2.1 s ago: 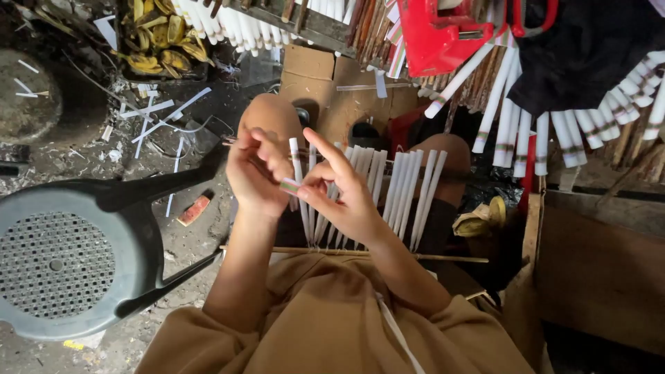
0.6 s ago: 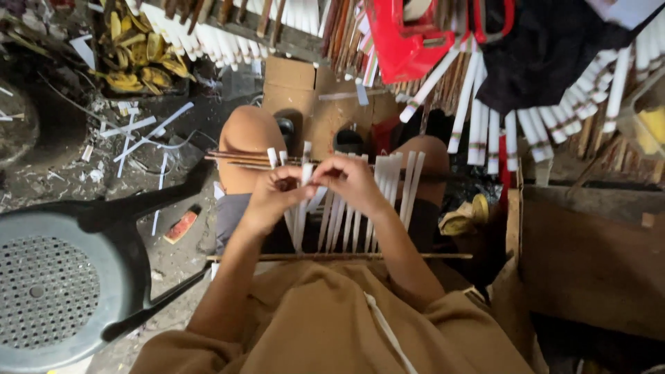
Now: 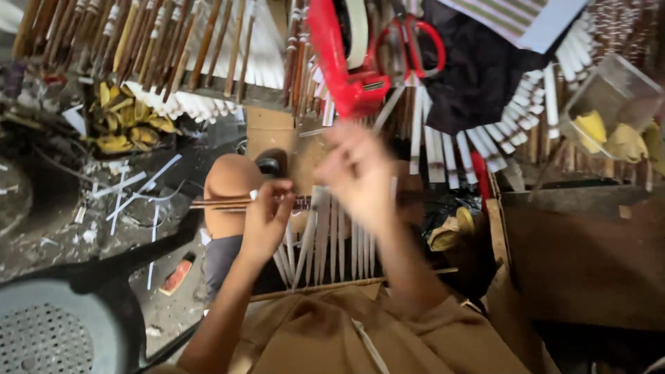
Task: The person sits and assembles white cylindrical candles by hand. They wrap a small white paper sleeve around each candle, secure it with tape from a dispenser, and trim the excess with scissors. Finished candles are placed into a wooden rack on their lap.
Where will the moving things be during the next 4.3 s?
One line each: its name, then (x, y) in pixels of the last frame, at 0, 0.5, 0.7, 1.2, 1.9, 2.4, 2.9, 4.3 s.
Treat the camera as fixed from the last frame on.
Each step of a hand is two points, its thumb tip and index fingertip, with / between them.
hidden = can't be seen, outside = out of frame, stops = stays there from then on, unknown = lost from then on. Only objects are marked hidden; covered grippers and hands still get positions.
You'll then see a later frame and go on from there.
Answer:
red tape dispenser: (348, 57) (350, 37) (348, 40) (343, 45) (356, 98) stops
small bunch of striped paper sleeves: (330, 158) (373, 103) (394, 76) (352, 127) (290, 201) (295, 193) (338, 194) (307, 213)
white taper candle: (304, 249) (304, 249) (304, 249) (304, 249) (304, 249) (304, 249) (290, 219) (278, 224)
white taper candle: hidden hidden hidden hidden hidden hidden (309, 229) (296, 244)
left hand: (290, 195)/(289, 184) (364, 104)/(347, 82) (364, 107)/(347, 81) (359, 114)/(352, 85) (270, 162)/(290, 136) (272, 177)/(294, 175) (313, 228)/(304, 208) (306, 228)/(309, 215)
right hand: (325, 158)/(330, 132) (368, 87)/(385, 111) (390, 82)/(397, 97) (372, 96)/(404, 50) (301, 206)/(304, 217) (302, 197)/(309, 192) (348, 196)/(346, 203) (297, 226)/(311, 225)

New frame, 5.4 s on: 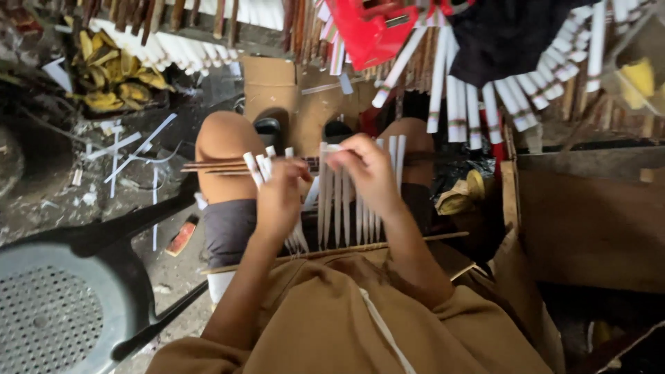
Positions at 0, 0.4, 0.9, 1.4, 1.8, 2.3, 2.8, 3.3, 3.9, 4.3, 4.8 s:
red tape dispenser: (372, 31) (372, 31) (372, 31) (372, 31) (372, 31) (372, 31) outside outside (375, 37) stops
small bunch of striped paper sleeves: (332, 150) (337, 156) (334, 171) hidden hidden hidden hidden hidden hidden hidden (352, 133)
white taper candle: (292, 192) (299, 176) stops
white taper candle: (322, 199) (323, 186) (329, 193) (331, 210) hidden hidden hidden hidden hidden hidden (305, 172)
left hand: (292, 168)/(297, 175) (325, 188)/(325, 157) (336, 185)/(323, 167) (331, 191)/(346, 181) (302, 166)/(307, 163) (302, 173)/(306, 171) (302, 177)/(307, 173) (303, 177)/(308, 173) (284, 155)/(294, 153) (295, 162)/(322, 146) (322, 177)/(327, 183)
right hand: (335, 153)/(333, 152) (343, 158)/(346, 151) (322, 175)/(326, 171) (312, 206)/(325, 165) (305, 205)/(325, 153) (341, 103)/(341, 86) outside/(408, 10) outside (364, 103)/(370, 73) (293, 188)/(304, 191) (360, 150)/(362, 159)

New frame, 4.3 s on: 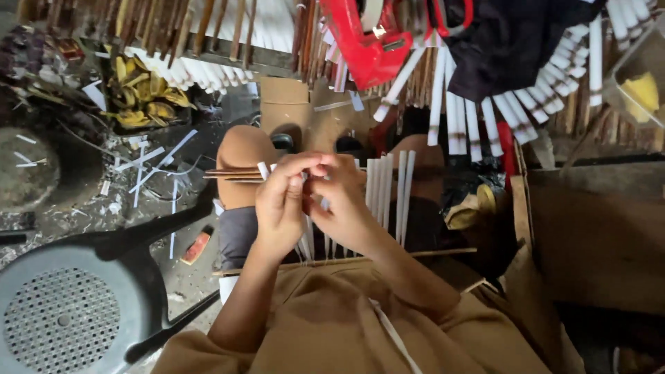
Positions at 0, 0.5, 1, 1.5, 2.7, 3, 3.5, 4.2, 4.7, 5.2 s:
red tape dispenser: (367, 42) (367, 42) (367, 42) (367, 42) (367, 42) (367, 42) (367, 42) (367, 42) (367, 42) (356, 4)
small bunch of striped paper sleeves: hidden (354, 147) (348, 170) (341, 181) (303, 183) (301, 186) (366, 171) (340, 190) hidden hidden
white taper candle: (335, 207) (335, 207) (335, 192) (328, 207) hidden hidden (311, 185) stops
white taper candle: hidden (344, 212) (344, 212) (344, 212) hidden hidden (343, 188) (332, 213) (333, 217) hidden
left hand: (296, 171)/(321, 157) (326, 188)/(331, 193) (339, 191)/(337, 171) (341, 196)/(331, 180) (284, 173)/(295, 149) (276, 176)/(299, 167) (337, 200)/(345, 163) (348, 204)/(340, 191) (336, 201)/(348, 189) (304, 183)/(313, 184)
right hand: (297, 197)/(307, 200) (362, 163)/(364, 171) (355, 167)/(360, 172) (331, 184)/(340, 180) (297, 201)/(305, 151) (304, 192)/(304, 154) (375, 169)/(372, 163) (336, 189)/(341, 185) (332, 203)/(336, 170) (376, 30)/(379, 30)

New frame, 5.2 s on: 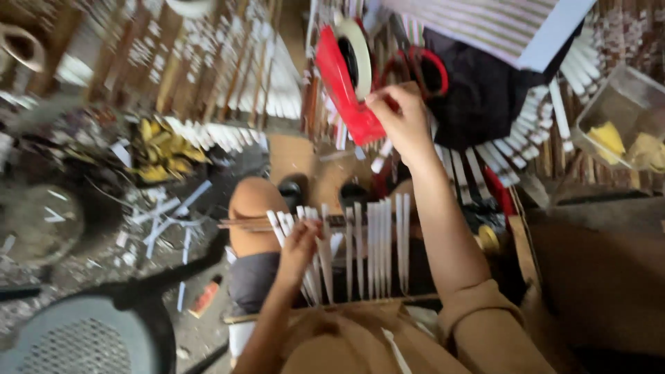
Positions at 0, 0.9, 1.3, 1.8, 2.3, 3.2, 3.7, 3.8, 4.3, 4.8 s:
red tape dispenser: (350, 85) (349, 86) (363, 106) stops
small bunch of striped paper sleeves: hidden hidden hidden (293, 221) (375, 205) hidden hidden hidden hidden (331, 224)
white taper candle: (349, 252) (349, 252) (349, 252) (349, 252) (356, 238) (345, 256) (339, 264) (342, 264) (334, 274) hidden
left hand: (312, 226)/(320, 227) (322, 234)/(332, 231) (282, 189)/(298, 178) (268, 195)/(292, 188) (360, 245)/(354, 213) (360, 241)/(352, 227) (354, 251)/(354, 237) (348, 245)/(355, 233) (311, 217)/(319, 197) (307, 215)/(326, 209)
right hand: (369, 97)/(372, 97) (372, 94)/(393, 48) (331, 204)/(323, 201) (300, 225)/(315, 228) (382, 209)/(384, 213) (351, 230)/(360, 225) (349, 237)/(357, 240) (346, 244)/(353, 235) (322, 241)/(325, 196) (339, 228)/(344, 224)

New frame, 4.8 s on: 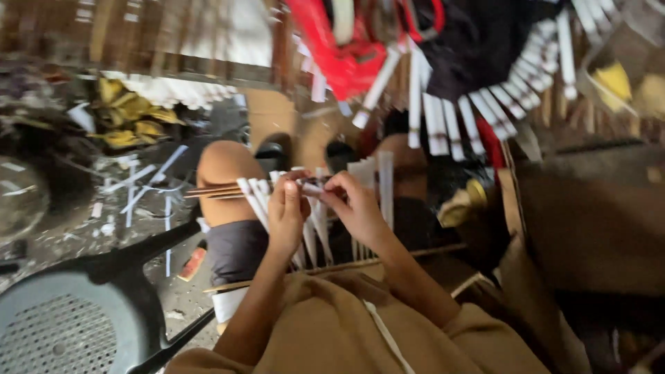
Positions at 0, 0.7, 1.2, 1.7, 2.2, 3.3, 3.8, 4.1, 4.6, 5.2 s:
red tape dispenser: (341, 47) (341, 47) (341, 47) (341, 47) (341, 47) (323, 25) (322, 28) (349, 94) stops
small bunch of striped paper sleeves: (312, 189) (370, 171) (375, 170) (362, 170) (342, 192) hidden hidden hidden hidden (381, 170)
white taper candle: hidden (352, 210) (357, 202) (353, 195) (329, 215) (340, 219) (340, 219) (340, 219) hidden hidden
left hand: (285, 182)/(306, 174) (350, 204)/(345, 204) (352, 197)/(355, 174) (355, 195)/(355, 180) (347, 208)/(340, 191) (305, 196)/(318, 197) (314, 203)/(327, 198) (308, 190)/(315, 191) (283, 174)/(299, 158) (355, 208)/(351, 190)
right hand: (321, 194)/(325, 189) (362, 182)/(369, 185) (377, 177)/(375, 170) (358, 179)/(359, 173) (340, 191)/(340, 186) (357, 55)/(381, 80) (335, 29)/outside (368, 78)/(406, 26) (283, 205)/(297, 207) (386, 175)/(384, 173)

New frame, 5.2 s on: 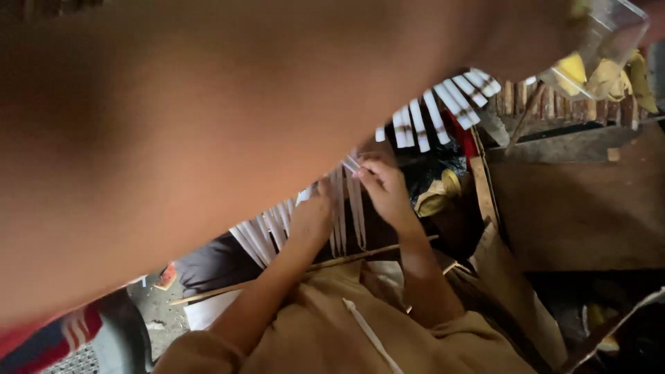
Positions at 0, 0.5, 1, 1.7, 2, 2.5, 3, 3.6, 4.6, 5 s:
red tape dispenser: (308, 88) (308, 88) (308, 88) (308, 88) (308, 88) (308, 88) (308, 88) (308, 88) (275, 27) (275, 27)
small bunch of striped paper sleeves: (351, 164) (340, 176) (327, 190) (307, 184) (297, 181) (373, 160) (351, 167) (336, 183) hidden hidden
white taper candle: hidden (334, 196) (317, 220) (315, 230) (315, 230) hidden hidden hidden hidden hidden
white taper candle: (340, 212) (340, 212) (340, 212) (340, 208) (340, 206) (340, 204) (335, 194) (325, 213) (309, 214) (309, 214)
left hand: (329, 204)/(324, 186) (330, 194)/(331, 177) (336, 206)/(324, 189) (274, 166)/(282, 150) (284, 166)/(292, 144) (344, 198)/(335, 166) (345, 191)/(333, 168) (339, 202)/(328, 185) (301, 187)/(308, 189) (297, 188)/(306, 187)
right hand: (356, 169)/(355, 167) (336, 175)/(342, 168) (328, 188)/(336, 189) (314, 183)/(326, 133) (295, 198)/(297, 145) (376, 161)/(373, 153) (357, 170)/(358, 162) (335, 188)/(335, 181) (292, 26)/(317, 54) (335, 55)/(357, 77)

